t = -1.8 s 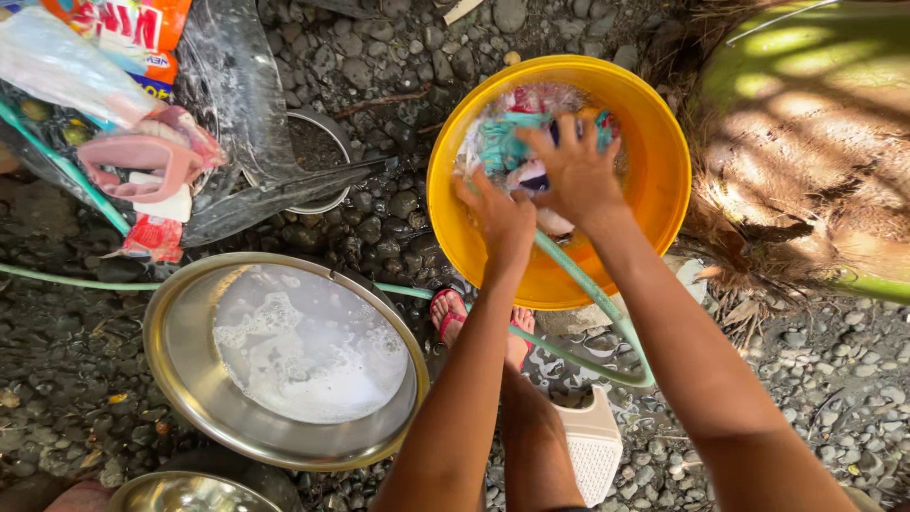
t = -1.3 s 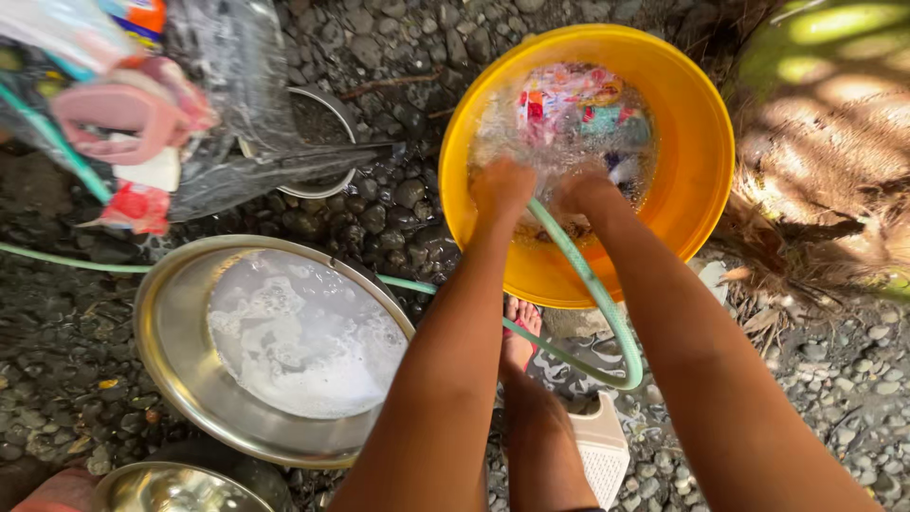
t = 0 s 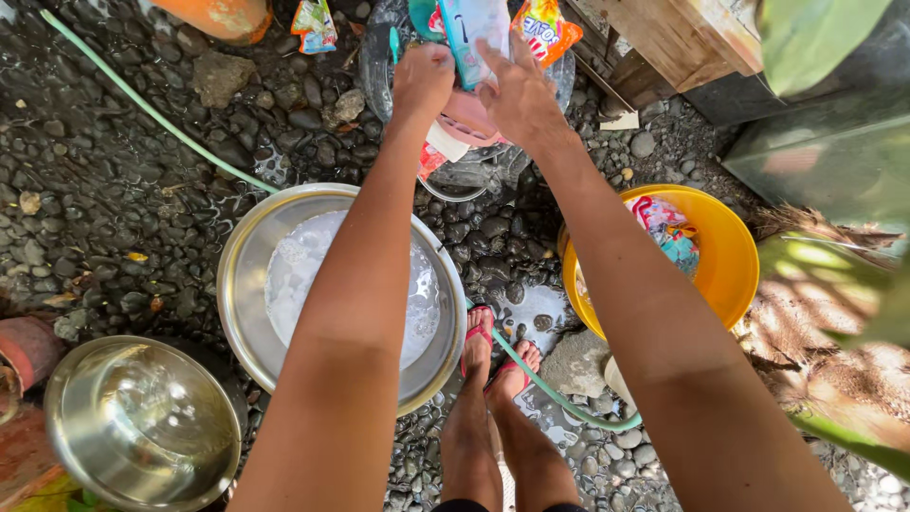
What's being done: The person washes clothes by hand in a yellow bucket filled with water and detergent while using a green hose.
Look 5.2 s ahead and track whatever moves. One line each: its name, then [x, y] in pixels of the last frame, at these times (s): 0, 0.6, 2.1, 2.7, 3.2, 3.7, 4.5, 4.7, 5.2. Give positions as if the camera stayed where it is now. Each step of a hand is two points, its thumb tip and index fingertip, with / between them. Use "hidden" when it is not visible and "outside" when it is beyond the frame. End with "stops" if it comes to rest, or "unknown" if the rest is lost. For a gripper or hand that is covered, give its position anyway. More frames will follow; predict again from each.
teal Del fabric softener sachet: [466, 36] [458, 37] hidden [641, 241] [672, 231] [640, 146] [670, 136] [669, 162] [685, 147]
kitchen knife: hidden hidden hidden outside outside outside [808, 82] [822, 77] [855, 65]
translucent white plastic bag: [486, 26] [507, 31] hidden hidden [532, 59] stops
left hand: [446, 57]/[445, 56] [462, 41]/[449, 42] [566, 197]/[565, 166] [650, 223]/[656, 205] [694, 237]/[692, 219] [656, 125]/[647, 114] [673, 87]/[661, 59] [701, 101]/[681, 87] [715, 126]/[701, 105]
right hand: [484, 90]/[479, 42] [503, 79]/[502, 42] [641, 196]/[645, 171] [686, 217]/[679, 220] [716, 207]/[711, 219] [746, 10]/[725, 15] [760, 121]/[738, 142] [760, 158]/[745, 175] [798, 143]/[823, 73]

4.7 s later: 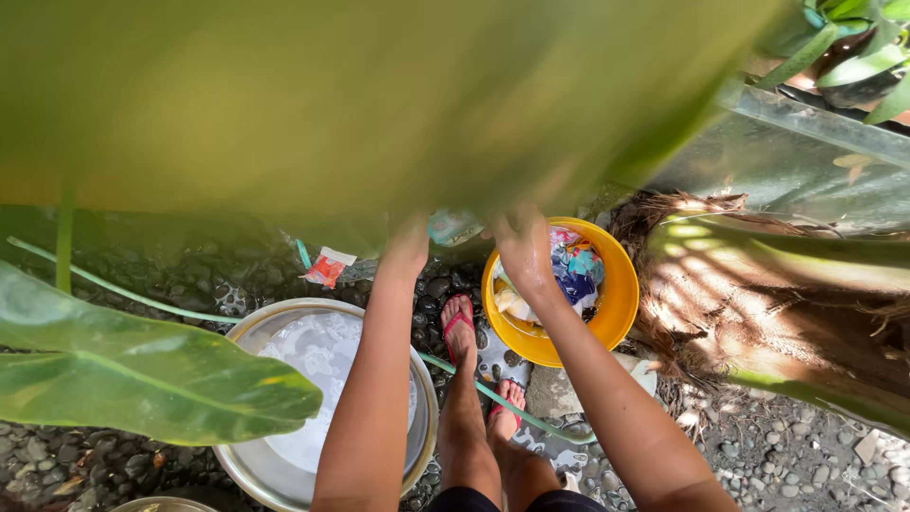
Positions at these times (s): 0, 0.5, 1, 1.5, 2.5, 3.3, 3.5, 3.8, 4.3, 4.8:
teal Del fabric softener sachet: [452, 225] [454, 213] [457, 183] [507, 116] [509, 110] [509, 116] [508, 113] [506, 109] [509, 112] [509, 130]
kitchen knife: [473, 164] [496, 147] [518, 130] [535, 89] [522, 88] [521, 84] [522, 84] [521, 69] [524, 83] [524, 94]
left hand: [445, 183]/[440, 173] [460, 196]/[455, 181] [460, 155]/[466, 155] [508, 110]/[495, 125] [509, 103]/[503, 115] [504, 105]/[501, 112] [502, 103]/[499, 107] [503, 103]/[499, 109] [504, 105]/[501, 114] [511, 111]/[495, 127]
right hand: [493, 208]/[494, 220] [518, 187]/[503, 145] [519, 165]/[518, 167] [538, 135]/[548, 142] [526, 136]/[532, 135] [525, 126]/[529, 126] [527, 132]/[532, 128] [525, 119]/[531, 121] [528, 129]/[533, 124] [530, 135]/[536, 133]

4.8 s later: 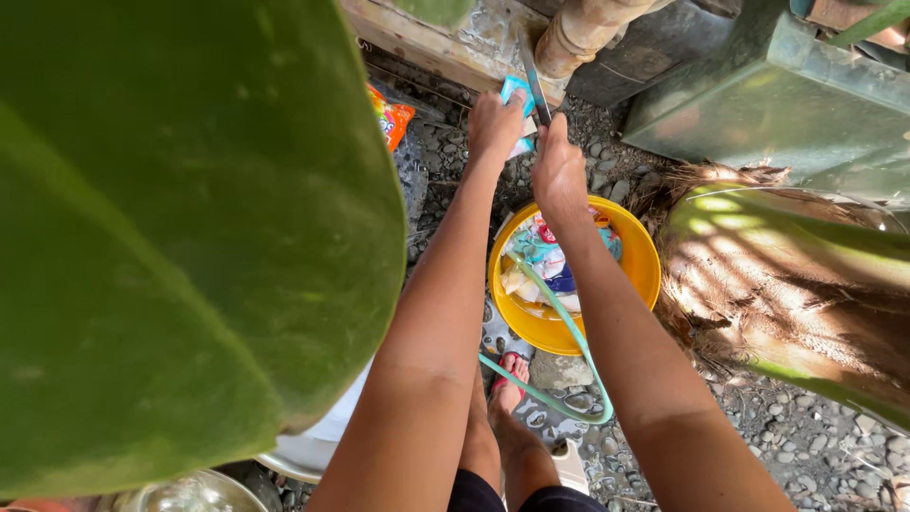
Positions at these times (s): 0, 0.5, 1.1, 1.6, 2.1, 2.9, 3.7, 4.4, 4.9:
teal Del fabric softener sachet: [519, 107] [517, 95] [515, 83] [515, 85] [513, 93] hidden [387, 303] [358, 322] [515, 348]
left hand: [522, 85]/[503, 101] [516, 87]/[514, 92] [514, 74]/[508, 87] [518, 78]/[507, 93] [512, 77]/[498, 98] [449, 219]/[436, 202] [378, 291]/[395, 284] [352, 312]/[371, 307] [522, 297]/[526, 307]
right hand: [542, 124]/[549, 120] [537, 122]/[545, 122] [537, 131]/[546, 131] [530, 121]/[540, 110] [533, 115]/[539, 111] [540, 217]/[549, 216] [408, 256]/[409, 241] [364, 229]/[366, 206] [518, 352]/[508, 338]

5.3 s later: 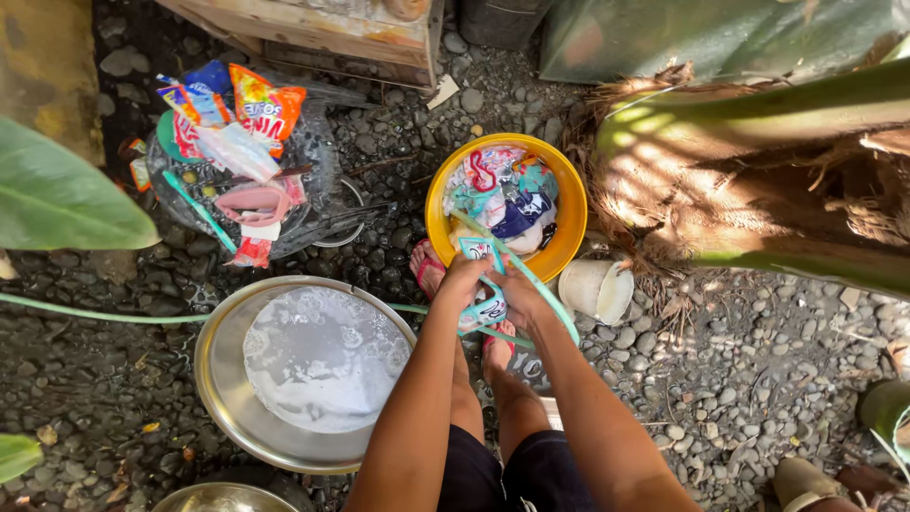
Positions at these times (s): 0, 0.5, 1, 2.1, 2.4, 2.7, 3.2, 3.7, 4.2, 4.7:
teal Del fabric softener sachet: [481, 282] [495, 280] [478, 272] [483, 315] [484, 315] [483, 315] [484, 317] [478, 311] [455, 286] [456, 282]
left hand: [492, 256]/[492, 251] [503, 246]/[503, 250] [489, 240]/[497, 243] [483, 270]/[488, 274] [476, 263]/[478, 267] [484, 265]/[488, 270] [474, 259]/[476, 264] [476, 263]/[483, 267] [448, 264]/[445, 277] [453, 260]/[448, 274]
right hand: [489, 270]/[485, 263] [502, 255]/[495, 258] [492, 249]/[491, 251] [485, 280]/[473, 291] [482, 285]/[471, 293] [480, 286]/[469, 293] [478, 287]/[468, 291] [480, 278]/[471, 284] [462, 264]/[453, 250] [464, 265]/[454, 254]

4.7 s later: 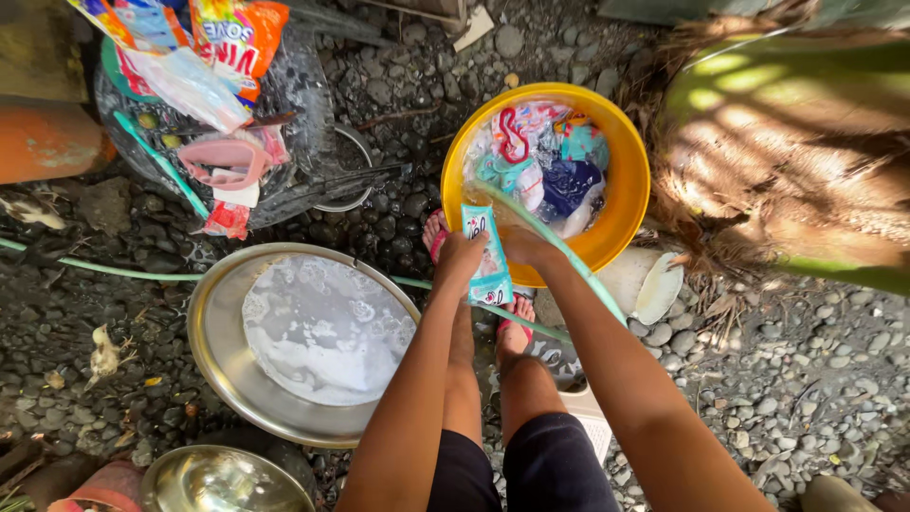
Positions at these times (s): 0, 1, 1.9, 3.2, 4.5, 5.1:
teal Del fabric softener sachet: [486, 256] [500, 232] [515, 224] [528, 219] [518, 232] [508, 253]
left hand: [486, 229]/[478, 245] [506, 239]/[509, 231] [513, 253]/[510, 249] [516, 251]/[511, 258] [518, 244]/[512, 259] [506, 260]/[517, 256]
right hand: [498, 235]/[487, 221] [528, 208]/[520, 210] [509, 231]/[499, 239] [517, 222]/[514, 236] [522, 214]/[509, 225] [509, 243]/[497, 240]

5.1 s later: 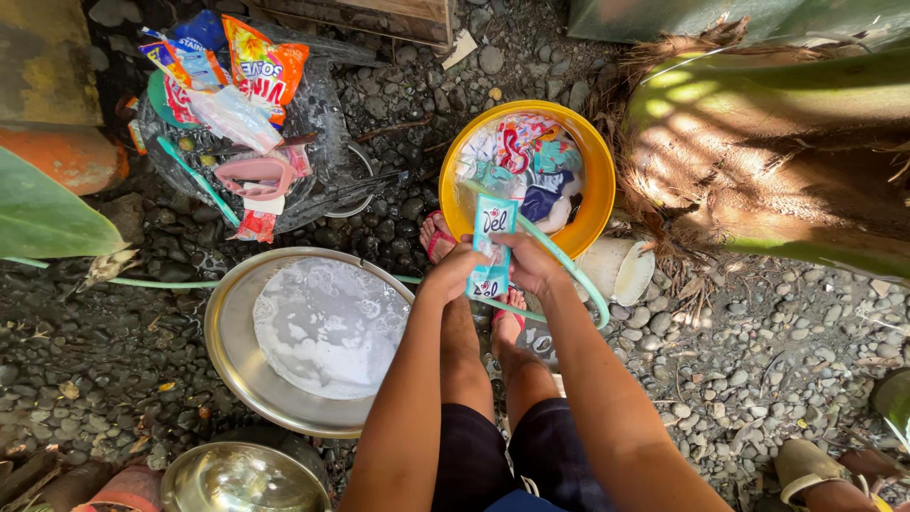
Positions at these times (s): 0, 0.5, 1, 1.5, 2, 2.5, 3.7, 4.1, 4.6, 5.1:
teal Del fabric softener sachet: [492, 246] [493, 225] [496, 216] [497, 222] [507, 214] [511, 224] [483, 208] [477, 207] [479, 210] [471, 219]
bunch of colorful wet clothes: [523, 168] [523, 168] [523, 168] [523, 168] [523, 168] [523, 168] [516, 174] [518, 171] [513, 169] [503, 172]
green garden hose: [579, 274] [579, 274] [579, 274] [579, 274] [579, 274] [579, 274] [579, 274] [579, 274] [579, 274] [519, 239]
left hand: [491, 253]/[500, 250] [490, 255]/[494, 247] [493, 245]/[491, 246] [497, 248]/[495, 253] [497, 242]/[493, 244] [507, 245]/[504, 249] [473, 222]/[469, 235] [470, 219]/[467, 234] [473, 222]/[471, 235] [457, 240]/[459, 249]
right hand: [492, 236]/[482, 234] [489, 224]/[481, 235] [487, 218]/[482, 220] [493, 211]/[491, 216] [494, 222]/[484, 225] [520, 184]/[513, 199] [526, 222]/[528, 188] [506, 238]/[503, 199] [506, 203]/[513, 185] [508, 252]/[514, 252]

